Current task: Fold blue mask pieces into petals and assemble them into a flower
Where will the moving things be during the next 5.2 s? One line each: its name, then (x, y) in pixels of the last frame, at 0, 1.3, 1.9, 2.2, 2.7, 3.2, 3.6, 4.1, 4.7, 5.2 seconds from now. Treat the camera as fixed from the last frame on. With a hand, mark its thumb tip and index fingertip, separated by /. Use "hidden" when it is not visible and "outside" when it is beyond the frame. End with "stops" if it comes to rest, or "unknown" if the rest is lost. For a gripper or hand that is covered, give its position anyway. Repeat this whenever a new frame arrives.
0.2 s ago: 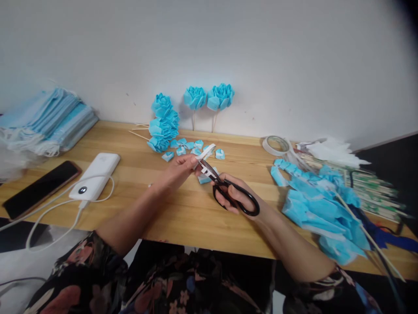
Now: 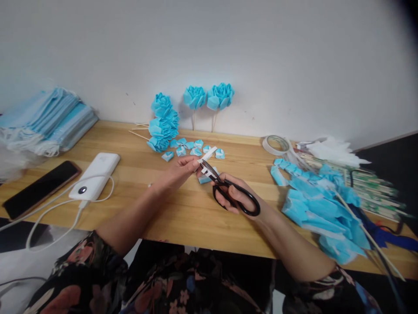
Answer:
black scissors: (229, 188) (229, 187) (225, 196) (224, 198) (227, 189) (228, 189) (227, 188) (227, 188) (240, 207) (264, 257)
thin roll of white tape: (208, 154) (210, 157) (211, 161) (208, 156) (208, 155) (210, 158) (210, 157) (210, 156) (208, 156) (244, 177)
left hand: (199, 161)/(199, 174) (201, 164)/(202, 174) (204, 162)/(205, 164) (201, 159)/(200, 165) (201, 158)/(200, 168) (201, 161)/(201, 169) (201, 161)/(201, 170) (202, 163)/(201, 170) (201, 161)/(202, 164) (247, 190)/(251, 187)
right hand: (229, 187)/(213, 187) (229, 188)/(214, 185) (230, 204)/(210, 194) (230, 213)/(210, 196) (226, 190)/(213, 187) (227, 190)/(214, 186) (225, 190)/(213, 187) (224, 188)/(215, 187) (257, 206)/(224, 190) (277, 264)/(259, 264)

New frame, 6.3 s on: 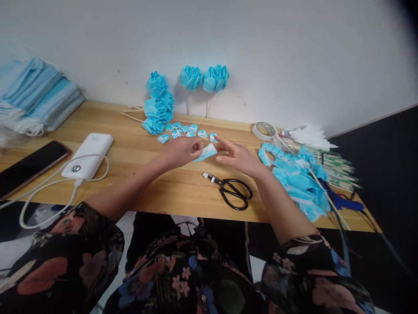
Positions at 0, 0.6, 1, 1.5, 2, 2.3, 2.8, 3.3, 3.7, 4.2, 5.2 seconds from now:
blue and white mask piece: (206, 152) (206, 145) (201, 142) (202, 143) (206, 145) stops
left hand: (199, 152)/(198, 154) (202, 147)/(201, 146) (201, 146)/(196, 152) (202, 148)/(197, 154) (203, 153)/(198, 156) (200, 147)/(197, 150) (204, 150)/(204, 152) (204, 152)/(201, 156) (201, 148)/(199, 151) (140, 139)/(135, 154) (143, 167)/(151, 168)
right hand: (213, 158)/(211, 136) (209, 149)/(208, 132) (215, 141)/(209, 136) (210, 148)/(208, 134) (206, 151)/(213, 128) (209, 148)/(209, 137) (206, 152)/(205, 150) (206, 154)/(204, 147) (208, 150)/(208, 143) (211, 147)/(212, 141) (210, 149)/(211, 143)

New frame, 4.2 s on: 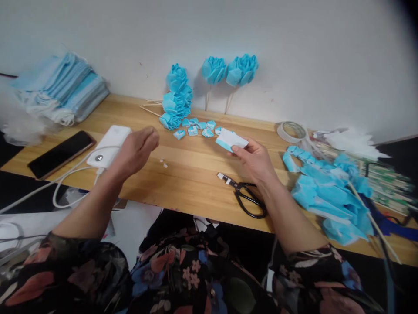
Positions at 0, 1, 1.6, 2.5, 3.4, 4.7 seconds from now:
left hand: (158, 134)/(152, 149) (159, 162)/(166, 163) (162, 163)/(162, 166) (162, 162)/(162, 167) (159, 162)/(161, 164) (159, 159)/(163, 162)

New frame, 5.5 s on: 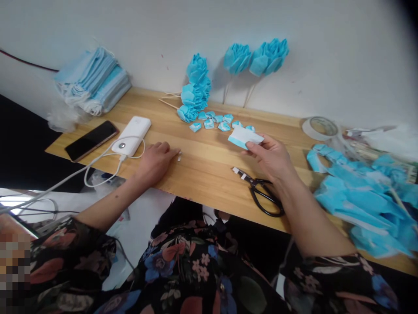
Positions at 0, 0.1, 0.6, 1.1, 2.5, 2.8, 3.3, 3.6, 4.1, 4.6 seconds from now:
blue and white mask piece: (245, 139) (245, 139) (244, 139) (246, 137) (237, 129) (236, 129) (238, 130) stops
left hand: (172, 153)/(177, 150) (173, 153)/(178, 149) (173, 146)/(178, 139) (250, 141)/(244, 145) (235, 132)/(233, 128) (238, 130)/(236, 128) (243, 137)/(241, 133) (248, 139)/(246, 135) (240, 140)/(239, 133) (239, 139)/(238, 131)
right hand: (244, 145)/(247, 138) (244, 144)/(247, 138) (246, 144)/(246, 138) (250, 143)/(248, 135) (250, 141)/(239, 137) (244, 141)/(238, 141) (244, 142)/(243, 143) (245, 142)/(245, 143) (255, 133)/(249, 131) (249, 140)/(243, 135)

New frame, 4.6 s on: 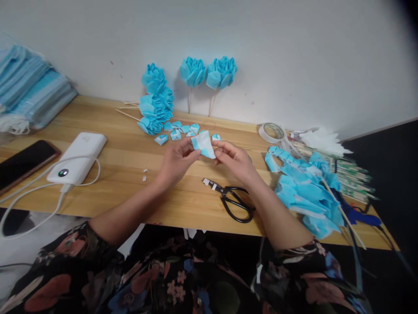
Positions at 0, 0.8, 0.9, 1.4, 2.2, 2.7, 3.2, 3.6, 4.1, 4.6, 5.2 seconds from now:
left hand: (203, 152)/(202, 143) (207, 153)/(204, 158) (206, 154)/(203, 160) (207, 152)/(204, 160) (205, 151)/(203, 161) (204, 152)/(206, 161) (206, 153)/(204, 161) (203, 151)/(200, 160) stops
right hand: (212, 152)/(207, 146) (209, 156)/(218, 160) (209, 155)/(218, 161) (209, 156)/(216, 161) (212, 155)/(212, 158) (215, 153)/(215, 156) (213, 153)/(214, 152) (208, 157)/(205, 158) (214, 150)/(212, 162) (207, 161)/(213, 163) (207, 162)/(211, 164)

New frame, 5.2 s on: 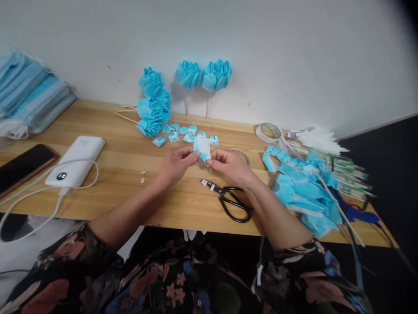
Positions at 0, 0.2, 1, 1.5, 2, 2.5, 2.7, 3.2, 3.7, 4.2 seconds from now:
blue and white mask piece: (202, 149) (203, 150) (208, 152) (208, 161) (206, 164) (206, 162) (206, 160) (205, 158) (208, 158) (203, 151)
left hand: (201, 153)/(197, 161) (200, 153)/(197, 161) (208, 160)/(201, 164) (207, 162)/(206, 167) (205, 159)/(203, 165) (208, 157)/(203, 164) (205, 155)/(201, 163) (204, 154)/(201, 160) (204, 150)/(200, 161) (203, 151)/(198, 159)
right hand: (205, 162)/(209, 165) (207, 164)/(202, 155) (208, 159)/(206, 137) (210, 155)/(211, 155) (215, 158)/(209, 161) (214, 158)/(207, 157) (216, 148)/(207, 142) (208, 154)/(209, 160) (208, 159)/(214, 164) (213, 153)/(211, 148)

